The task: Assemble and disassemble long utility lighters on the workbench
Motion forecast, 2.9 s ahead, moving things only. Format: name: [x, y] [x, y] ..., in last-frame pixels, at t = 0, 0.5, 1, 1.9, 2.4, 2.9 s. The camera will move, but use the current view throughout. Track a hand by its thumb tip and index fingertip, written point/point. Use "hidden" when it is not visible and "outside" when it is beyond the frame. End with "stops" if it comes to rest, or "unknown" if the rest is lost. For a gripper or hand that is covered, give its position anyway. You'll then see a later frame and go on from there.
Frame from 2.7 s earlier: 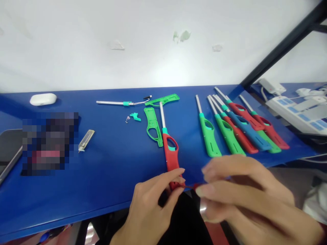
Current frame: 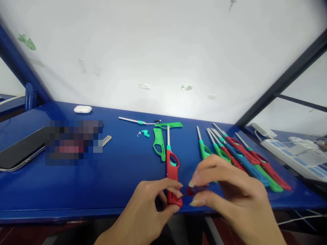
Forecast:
red utility lighter: [172, 167] [172, 167] [173, 168] [193, 154] stops
green utility lighter: [204, 150] [204, 150] [204, 150] [212, 157] [184, 168] [160, 177]
screwdriver with translucent red handle: [195, 191] [191, 193] [262, 184] hidden hidden hidden
left hand: [175, 204]/[179, 204] [175, 205]/[179, 207] [173, 206]/[183, 195] [134, 150]/[139, 150] [138, 138]/[138, 134] [131, 133]/[129, 133]
right hand: [190, 192]/[194, 191] [180, 201]/[187, 195] [263, 164]/[243, 162] [211, 175]/[207, 163] unknown

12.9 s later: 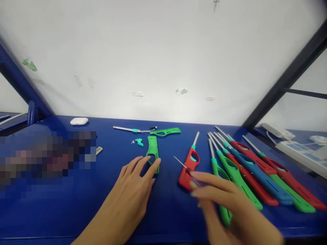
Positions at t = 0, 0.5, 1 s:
left hand: [147, 179]/[162, 162] [143, 182]/[158, 164] [143, 186]/[155, 164]

